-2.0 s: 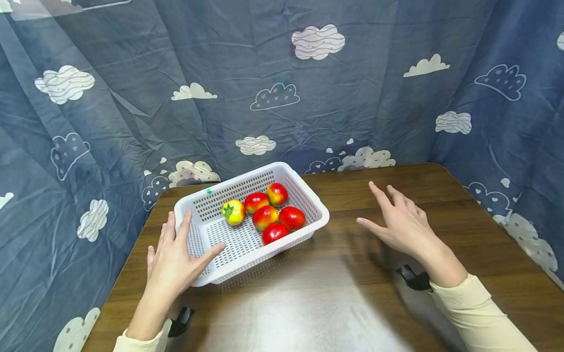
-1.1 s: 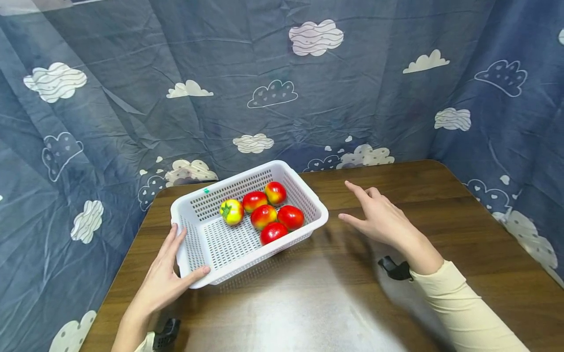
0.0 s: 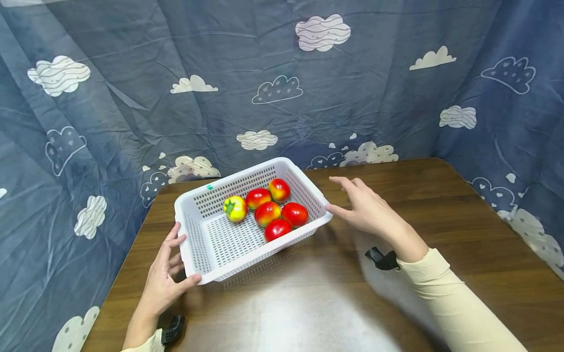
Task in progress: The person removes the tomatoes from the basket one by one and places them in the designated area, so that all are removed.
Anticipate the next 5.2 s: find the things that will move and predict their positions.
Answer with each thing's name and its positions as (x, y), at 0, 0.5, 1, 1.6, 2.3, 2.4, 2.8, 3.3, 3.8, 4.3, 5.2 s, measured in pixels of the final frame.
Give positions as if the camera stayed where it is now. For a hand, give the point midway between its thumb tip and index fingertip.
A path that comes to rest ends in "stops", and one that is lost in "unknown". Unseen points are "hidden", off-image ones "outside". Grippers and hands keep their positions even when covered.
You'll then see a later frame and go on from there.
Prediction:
right hand: (335, 192) (314, 183) (297, 182) (286, 183) (279, 183) (279, 184) (278, 187) (278, 189) (279, 189) (280, 187) (284, 178)

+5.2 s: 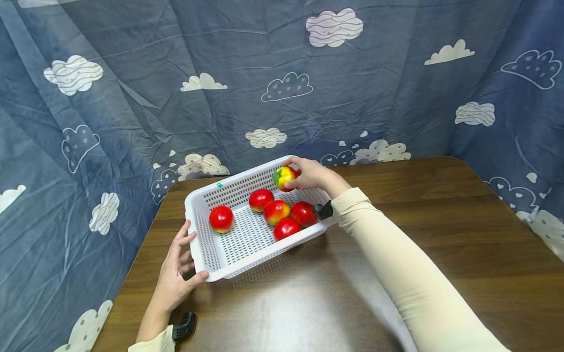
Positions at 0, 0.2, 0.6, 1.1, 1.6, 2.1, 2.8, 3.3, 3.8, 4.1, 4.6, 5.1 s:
red and yellow tomato: (285, 178) (288, 176) (290, 175) (294, 174) (300, 174) (309, 173) (318, 173) (325, 175) (335, 175) (343, 179) (353, 187) (357, 194)
right hand: (293, 176) (295, 175) (298, 173) (303, 173) (310, 172) (319, 171) (329, 172) (334, 173) (346, 174) (354, 178) (363, 185) (367, 191)

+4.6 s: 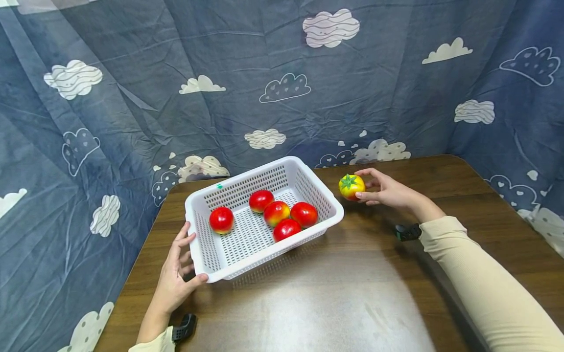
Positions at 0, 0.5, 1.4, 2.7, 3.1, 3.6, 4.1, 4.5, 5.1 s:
red and yellow tomato: (352, 187) (357, 194) stops
right hand: (362, 185) (366, 191) (370, 193) (372, 193) (374, 187) (368, 171) (343, 173) (322, 185) (307, 195)

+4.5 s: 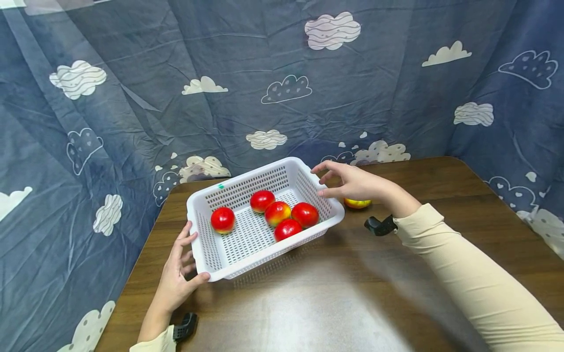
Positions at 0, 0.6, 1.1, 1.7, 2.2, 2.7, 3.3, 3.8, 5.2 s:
red and yellow tomato: (305, 215) (305, 215) (305, 215) (300, 211) (298, 213) (295, 214) (294, 215) stops
right hand: (323, 185) (308, 195) (304, 203) (302, 207) (300, 212) stops

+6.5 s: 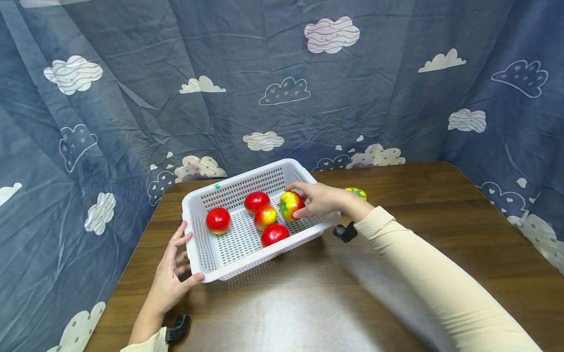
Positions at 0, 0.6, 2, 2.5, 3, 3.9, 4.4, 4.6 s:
red and yellow tomato: (292, 206) (293, 204) (301, 197) (302, 196) (305, 195) (306, 195) (312, 192) (315, 190)
right hand: (297, 203) (300, 202) (309, 196) (310, 196) (313, 195) (316, 194) (323, 191) (326, 190)

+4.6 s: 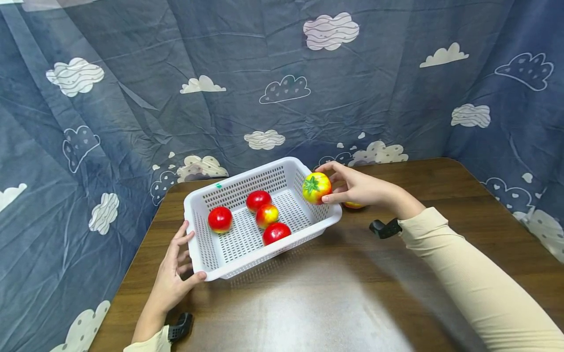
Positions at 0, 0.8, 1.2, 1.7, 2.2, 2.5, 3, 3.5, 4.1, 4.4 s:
red and yellow tomato: (316, 188) (332, 185) (335, 185) (345, 183) (366, 178) (375, 179) (384, 185) (389, 191) (386, 196) (385, 198)
right hand: (327, 188) (342, 184) (346, 184) (357, 181) (377, 176) (386, 176) (395, 182) (399, 187) (396, 192) (395, 195)

